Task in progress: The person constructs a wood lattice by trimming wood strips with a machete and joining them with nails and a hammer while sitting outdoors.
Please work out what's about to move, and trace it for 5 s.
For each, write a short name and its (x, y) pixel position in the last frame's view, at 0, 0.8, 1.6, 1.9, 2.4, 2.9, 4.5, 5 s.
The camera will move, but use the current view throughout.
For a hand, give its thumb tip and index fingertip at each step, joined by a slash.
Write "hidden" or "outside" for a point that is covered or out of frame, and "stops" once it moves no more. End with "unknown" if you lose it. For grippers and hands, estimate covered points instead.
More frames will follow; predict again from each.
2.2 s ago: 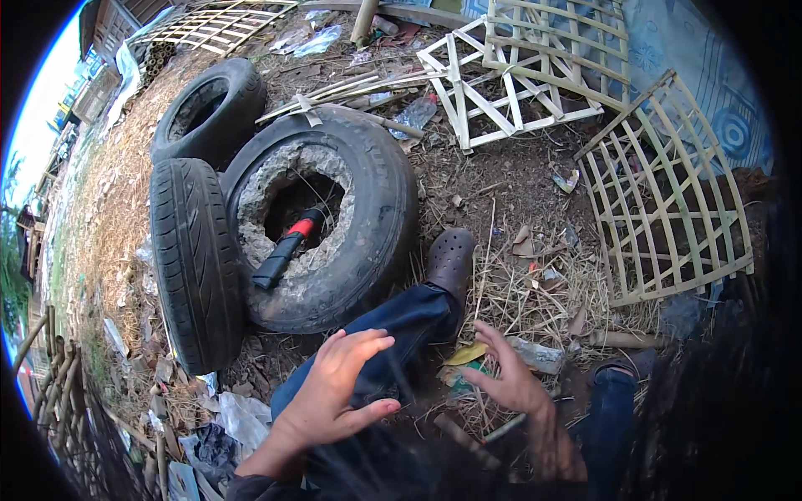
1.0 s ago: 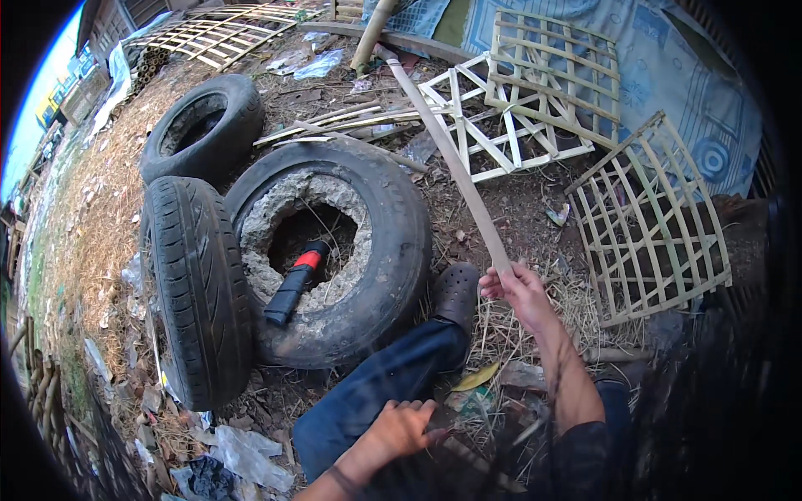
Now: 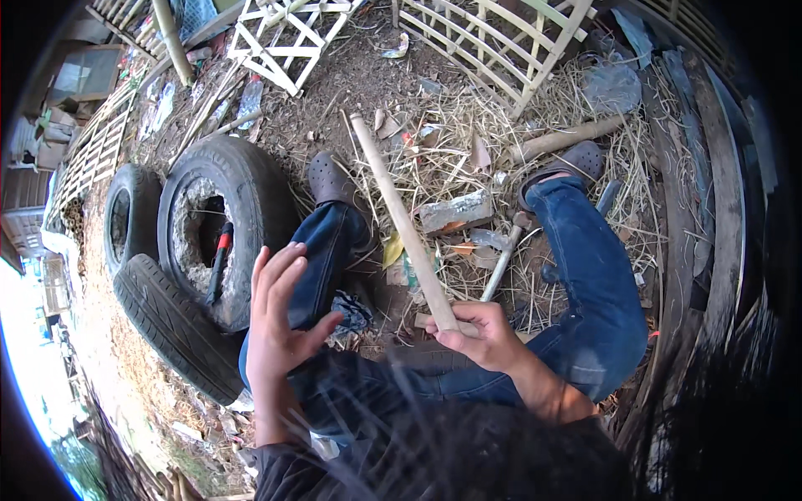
flat bamboo strip: (403, 225) (312, 204) (328, 228) (328, 232) (326, 237) (329, 239) (353, 213) (348, 199)
left hand: (331, 312)/(297, 261) (327, 366)/(297, 363) (331, 365)/(302, 361) (330, 366)/(300, 361) (331, 365)/(298, 361) (329, 367)/(294, 366) (306, 310)/(270, 201) (288, 303)/(262, 192)
right hand: (441, 335)/(433, 322) (445, 234)/(429, 225) (452, 249)/(436, 242) (452, 251)/(434, 245) (449, 254)/(431, 248) (451, 255)/(434, 250) (404, 263)/(416, 282) (491, 280)/(511, 276)

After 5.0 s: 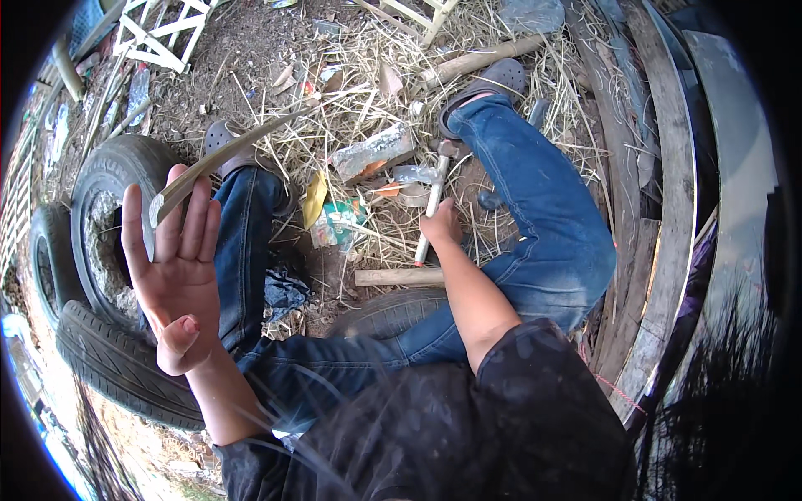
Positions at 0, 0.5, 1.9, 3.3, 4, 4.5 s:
flat bamboo strip: (226, 154) (228, 150) (203, 157) (183, 118) (210, 104) (211, 58)
machete with dark handle: (495, 194) (495, 194) (447, 200) (210, 50) (220, 31) outside
left hand: (187, 318)/(134, 184) (195, 314)/(140, 182) (176, 316)/(132, 184) (190, 273)/(169, 109) (215, 234)/(135, 135) (473, 235)/(500, 132)
right hand: (423, 217)/(443, 208) (421, 226)/(430, 222) (412, 207)/(406, 218) (336, 242)/(366, 197) (331, 246)/(339, 208) (288, 179)/(294, 144)

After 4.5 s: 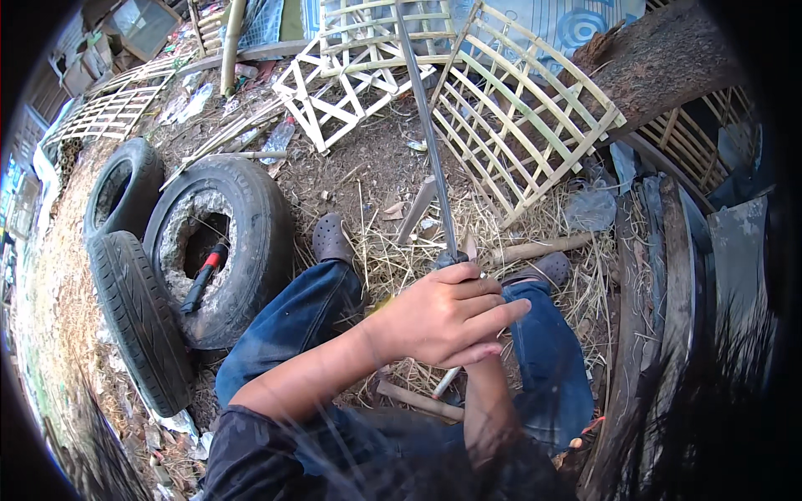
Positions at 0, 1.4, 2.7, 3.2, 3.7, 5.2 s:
flat bamboo strip: (417, 209) (420, 237) (446, 217) (445, 215) (450, 217) (453, 220)
machete with dark handle: (429, 132) (440, 145) (455, 131) (457, 134) (469, 137) (471, 144)
left hand: (498, 345)/(524, 301) (380, 247)/(346, 215) (436, 182)/(452, 177) (434, 180)/(452, 178) (437, 183)/(456, 179) (443, 182)/(458, 179)
right hand: (417, 288)/(424, 272) (428, 284)/(436, 280) (445, 292)/(450, 280) (448, 293)/(452, 284) stops

